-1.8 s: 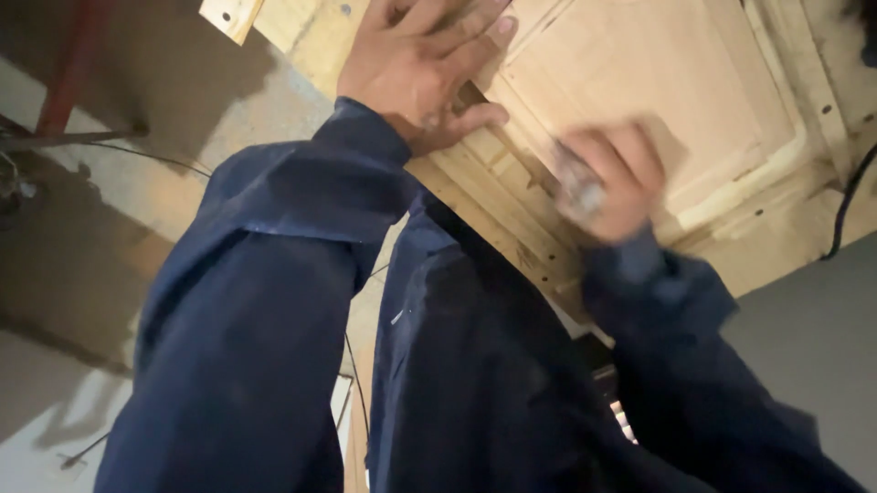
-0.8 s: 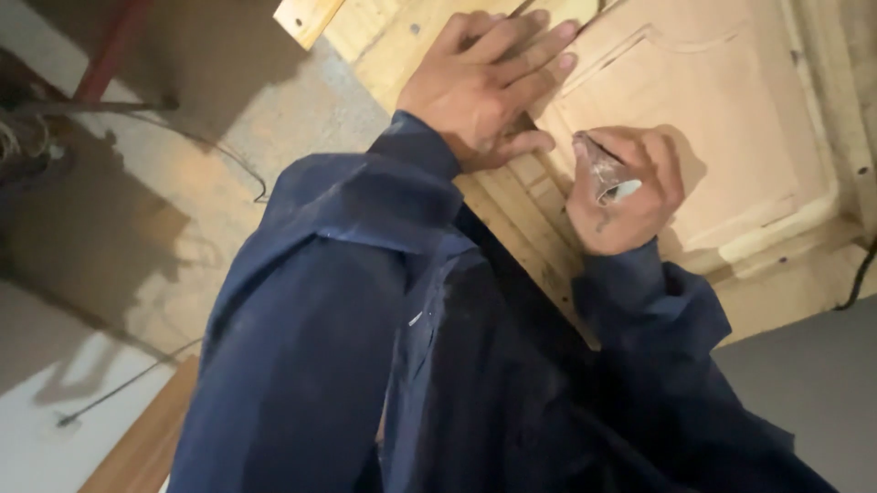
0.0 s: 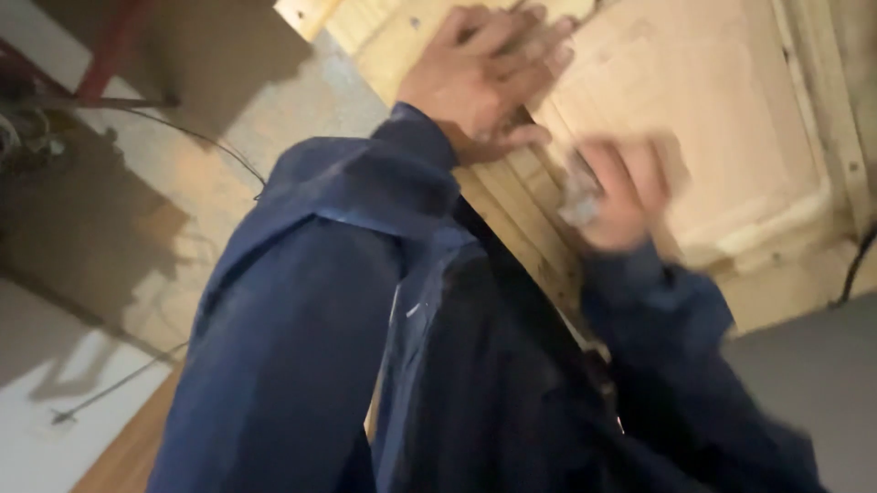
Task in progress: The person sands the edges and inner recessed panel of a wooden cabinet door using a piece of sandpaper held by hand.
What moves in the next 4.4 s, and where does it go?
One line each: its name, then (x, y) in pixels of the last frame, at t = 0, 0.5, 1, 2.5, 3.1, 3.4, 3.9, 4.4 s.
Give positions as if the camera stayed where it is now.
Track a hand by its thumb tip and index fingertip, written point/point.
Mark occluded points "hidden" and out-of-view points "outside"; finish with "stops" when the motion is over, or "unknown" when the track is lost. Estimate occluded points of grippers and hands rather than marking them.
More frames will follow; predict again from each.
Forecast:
rolled piece of sandpaper: (578, 192) (549, 177) (605, 253) (643, 285) (653, 288) (656, 287) (658, 304) (662, 284)
left hand: (551, 145)/(559, 54) (548, 149)/(562, 56) (545, 150)/(557, 67) (579, 212)/(682, 160) (578, 215)/(680, 166) (570, 205)/(678, 165) (571, 209)/(673, 165) (565, 204)/(677, 165)
right hand: (552, 142)/(565, 145) (555, 154)/(563, 142) (624, 221)/(624, 211) (658, 272)/(669, 255) (660, 262)/(655, 255) (662, 260)/(655, 253) (654, 268)/(645, 269) (679, 263)/(666, 255)

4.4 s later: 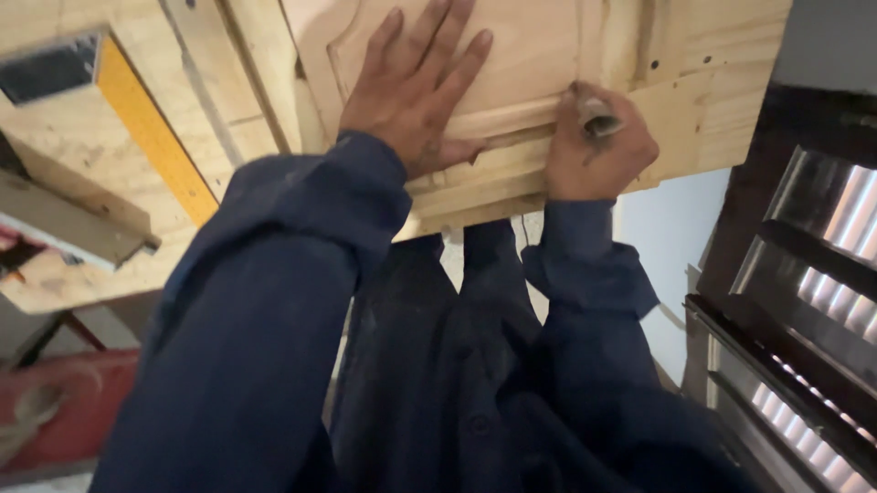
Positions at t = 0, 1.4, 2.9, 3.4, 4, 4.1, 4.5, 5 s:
rolled piece of sandpaper: (593, 114) outside outside outside (412, 6) outside outside (419, 22)
left hand: (477, 152)/(486, 39) (481, 153)/(482, 43) (486, 146)/(475, 53) (488, 151)/(480, 58) (486, 147)/(478, 55) (488, 145)/(476, 55) (483, 138)/(480, 55) (487, 136)/(478, 57)
right hand: (574, 91)/(571, 90) (570, 5)/outside outside outside outside outside (370, 0)/(366, 8) (364, 7)/(368, 25)

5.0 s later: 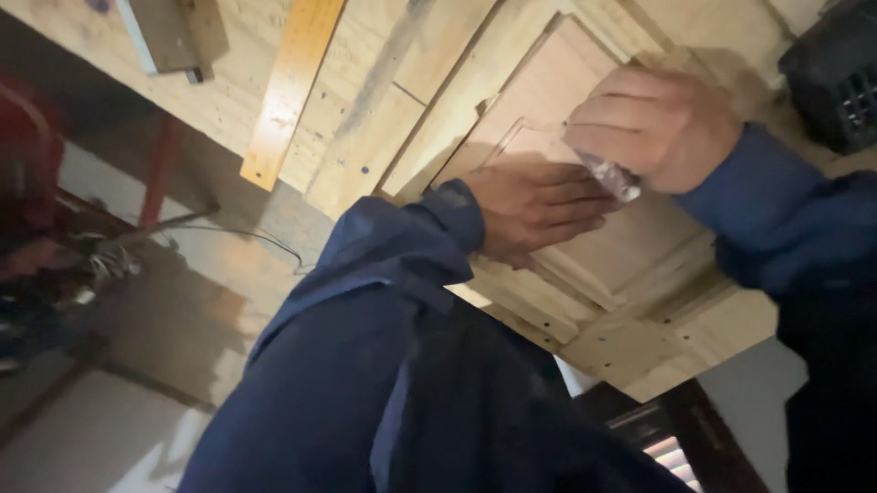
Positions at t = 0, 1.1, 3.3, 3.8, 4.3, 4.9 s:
wooden cabinet door with routed panel: (592, 171) (592, 171) hidden outside outside outside
rolled piece of sandpaper: (610, 175) (647, 317) hidden hidden outside outside
right hand: (589, 125)/(574, 133) (619, 304)/(636, 296) unknown

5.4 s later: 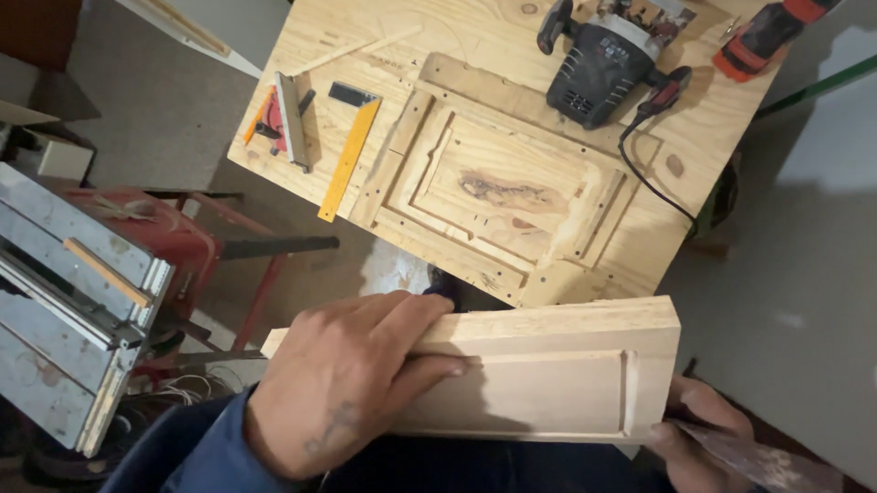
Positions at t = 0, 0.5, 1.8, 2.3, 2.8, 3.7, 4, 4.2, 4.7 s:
wooden cabinet door with routed panel: (486, 379) (499, 371) (456, 244) (450, 235) (449, 231) (450, 241) (449, 240) (449, 240) (448, 232)
rolled piece of sandpaper: (761, 459) outside (567, 245) (542, 224) (531, 226) (525, 230) (518, 235) (487, 226) (500, 230)
left hand: (467, 366)/(447, 319) (518, 357)/(510, 283) (484, 213)/(479, 192) (484, 191)/(470, 190) (474, 183)/(462, 188) (474, 196)/(472, 186) (472, 196)/(472, 188) (472, 197)/(471, 189) (462, 188)/(464, 186)
right hand: (656, 422)/(651, 374) (760, 420)/(762, 379) (539, 240)/(547, 233) (530, 222)/(525, 218) (530, 229)/(521, 224) (516, 223)/(510, 224) (512, 224)/(501, 220) (487, 212)/(486, 213) (495, 215)/(490, 216)

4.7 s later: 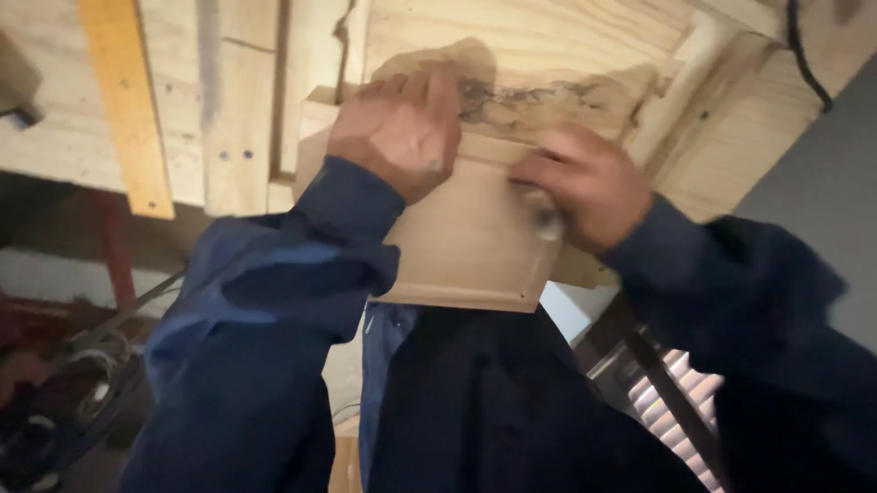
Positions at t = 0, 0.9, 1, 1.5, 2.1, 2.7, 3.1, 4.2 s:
rolled piece of sandpaper: (539, 210) (581, 212) (576, 208) (606, 204) (584, 225) (591, 212) (533, 211) (595, 181)
left hand: (437, 112)/(437, 100) (429, 115)/(443, 88) (438, 102)/(439, 69) (426, 96)/(443, 69) (432, 102)/(446, 78) (434, 109)/(435, 90) (432, 104)/(435, 59) (411, 95)/(417, 32)
right hand: (524, 178)/(510, 175) (568, 196)/(554, 181) (573, 197)/(555, 179) (573, 190)/(572, 193) (565, 194)/(566, 194) (569, 191)/(556, 173) (529, 181)/(515, 171) (566, 180)/(564, 185)

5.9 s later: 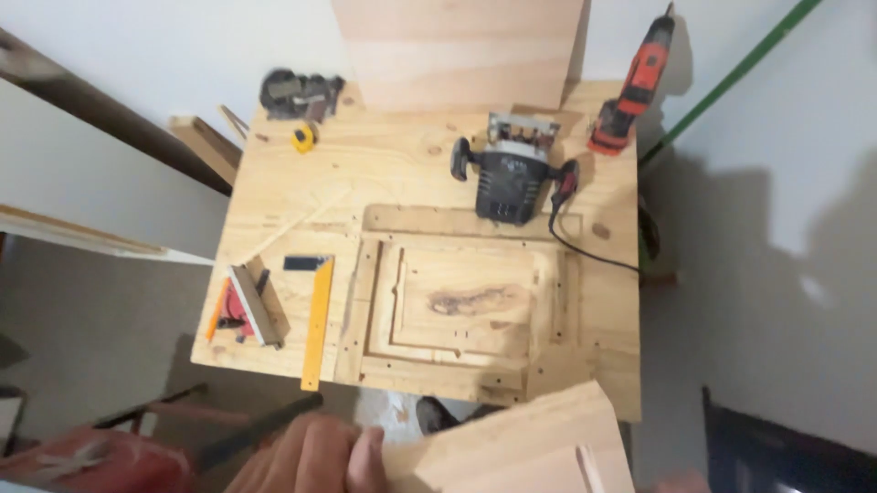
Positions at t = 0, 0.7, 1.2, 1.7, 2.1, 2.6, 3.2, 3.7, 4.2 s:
wooden cabinet door with routed panel: (480, 459) outside outside outside outside outside outside outside outside
left hand: (365, 418)/(351, 469) outside/(560, 478) (603, 478)/outside outside outside outside outside outside (593, 487)/outside

